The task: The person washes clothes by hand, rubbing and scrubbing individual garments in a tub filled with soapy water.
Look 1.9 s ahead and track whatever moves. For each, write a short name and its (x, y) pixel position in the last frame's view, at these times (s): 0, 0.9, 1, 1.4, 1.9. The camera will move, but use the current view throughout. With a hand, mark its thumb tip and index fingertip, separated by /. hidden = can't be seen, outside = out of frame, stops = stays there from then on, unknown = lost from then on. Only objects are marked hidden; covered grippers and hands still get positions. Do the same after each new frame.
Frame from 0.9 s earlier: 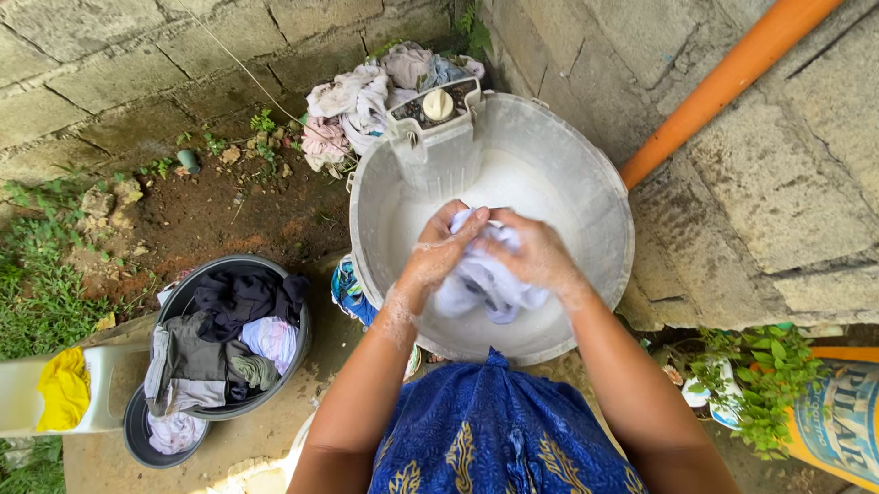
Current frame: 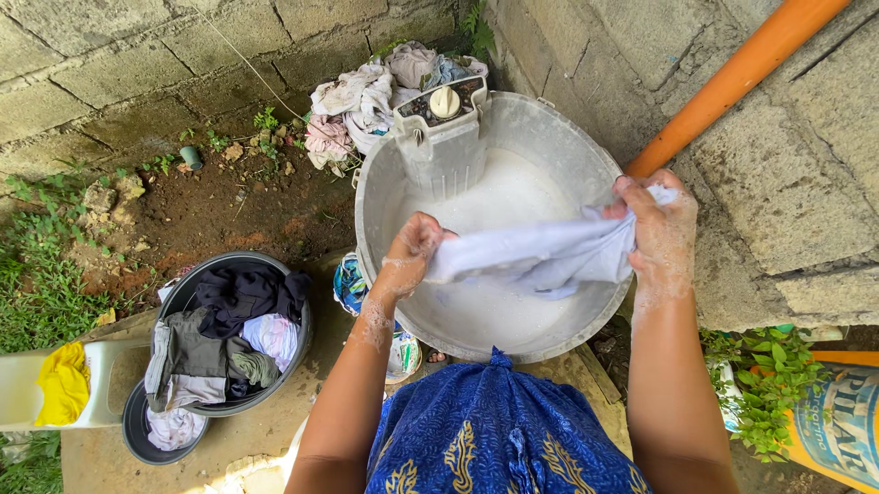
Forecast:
white wet garment: (549, 252) (518, 263) (494, 268) (475, 258) (495, 239)
left hand: (440, 235)/(440, 232) (449, 246)/(452, 261) (483, 234)/(489, 244) (496, 249)/(494, 236) (488, 263)/(485, 266)
right hand: (624, 177)/(640, 194) (529, 241)/(530, 232) (493, 238)/(499, 232) (454, 240)/(462, 251) (480, 124)/(506, 158)

